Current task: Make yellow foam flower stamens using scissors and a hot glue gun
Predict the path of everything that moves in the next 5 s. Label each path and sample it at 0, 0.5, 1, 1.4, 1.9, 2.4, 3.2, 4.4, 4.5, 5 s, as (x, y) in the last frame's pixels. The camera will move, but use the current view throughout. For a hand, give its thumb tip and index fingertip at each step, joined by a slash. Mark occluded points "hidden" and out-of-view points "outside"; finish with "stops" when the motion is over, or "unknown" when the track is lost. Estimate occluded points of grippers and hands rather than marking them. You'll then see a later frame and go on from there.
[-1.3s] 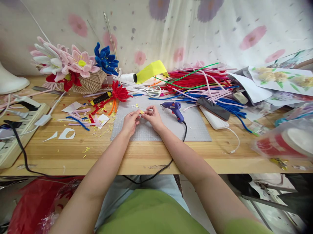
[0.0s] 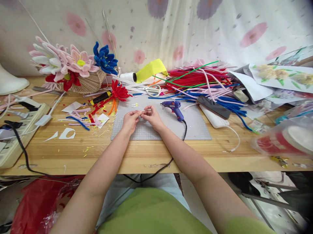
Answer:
blue hot glue gun: (175, 107) (175, 107) (175, 107) (175, 107) (173, 105) (162, 112) stops
right hand: (140, 115)/(146, 110) (140, 115)/(147, 110) (141, 115)/(147, 110) (160, 121)/(163, 120) (167, 111)/(172, 110) (156, 116)/(160, 119) (154, 118)/(157, 119) (155, 117)/(157, 119) (155, 117)/(157, 119) (156, 118)/(159, 121)

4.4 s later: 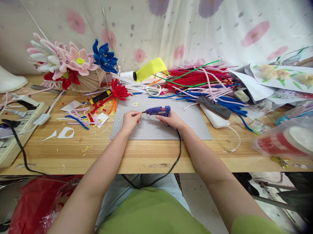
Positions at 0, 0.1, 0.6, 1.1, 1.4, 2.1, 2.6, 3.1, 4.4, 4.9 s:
blue hot glue gun: (161, 111) (161, 111) (161, 112) (173, 104) (172, 103) (171, 106) stops
yellow foam stamen on white stem: (141, 113) (141, 113) (141, 113) (140, 112) (139, 112) (141, 115) (145, 116) (144, 115) (137, 104) (136, 102)
left hand: (143, 113)/(142, 114) (143, 113)/(142, 114) (142, 112)/(141, 113) (143, 112)/(139, 113) (142, 111)/(139, 112) (142, 114)/(139, 115) (146, 114)/(139, 108) (146, 114)/(140, 107) (137, 110)/(141, 97) (138, 107)/(139, 97)
right hand: (155, 116)/(157, 118) (155, 116)/(157, 118) (156, 118)/(159, 120) (165, 107)/(169, 113) (166, 107)/(170, 108) (141, 122)/(143, 109) (145, 116)/(147, 108) (143, 117)/(147, 110) (150, 112)/(153, 108) (150, 112)/(153, 108)

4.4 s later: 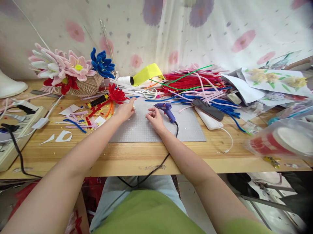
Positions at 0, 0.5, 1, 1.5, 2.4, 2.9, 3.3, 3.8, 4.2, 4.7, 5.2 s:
small yellow foam piece: hidden hidden hidden hidden hidden hidden (134, 120) (144, 119) (146, 119) (146, 118) hidden
left hand: (134, 113)/(137, 101) (134, 110)/(135, 101) (101, 103)/(98, 103) (106, 118)/(106, 115) (104, 117)/(102, 107) (105, 114)/(101, 105) (137, 121)/(133, 114) (131, 120)/(132, 116) (122, 116)/(120, 113) (112, 115)/(109, 116) (111, 114)/(107, 103)
right hand: (146, 115)/(149, 111) (146, 115)/(149, 111) (147, 113)/(150, 115) (148, 112)/(148, 115) (148, 112)/(148, 114) (147, 113)/(148, 114) (140, 120)/(142, 114) (146, 118)/(147, 114) (148, 118)/(148, 116) (149, 116)/(148, 114) (146, 117)/(144, 114)

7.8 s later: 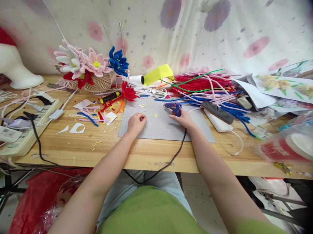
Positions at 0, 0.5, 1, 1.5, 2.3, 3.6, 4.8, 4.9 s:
blue hot glue gun: (175, 108) (166, 113) (165, 115) (164, 114) (165, 114) (180, 107) stops
right hand: (170, 115)/(172, 112) (162, 117)/(165, 121) (159, 119)/(161, 118) (159, 119)/(160, 119) (161, 118)/(162, 116) (157, 115)/(159, 108) (154, 116)/(154, 106) (152, 116)/(154, 107)

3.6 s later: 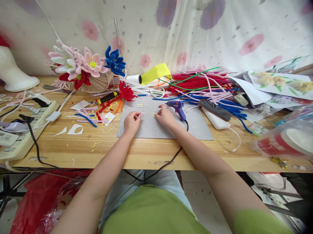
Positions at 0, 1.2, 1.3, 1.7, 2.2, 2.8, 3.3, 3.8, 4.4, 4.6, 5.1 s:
small yellow foam piece: (154, 115) (151, 114) (150, 114) (149, 113) (150, 114) (147, 115) stops
right hand: (155, 115)/(157, 108) (152, 116)/(152, 106) (150, 116)/(152, 106) (150, 114)/(152, 107) (150, 113)/(150, 110) (148, 114)/(148, 111) stops

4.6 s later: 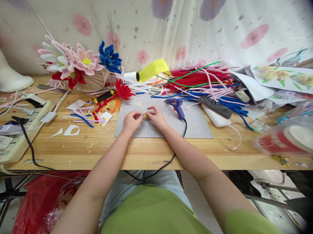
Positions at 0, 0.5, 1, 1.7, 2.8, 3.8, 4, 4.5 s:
left hand: (143, 116)/(142, 116) (142, 116)/(142, 113) (144, 117)/(142, 111) (143, 116)/(140, 107) (143, 117)/(144, 113) stops

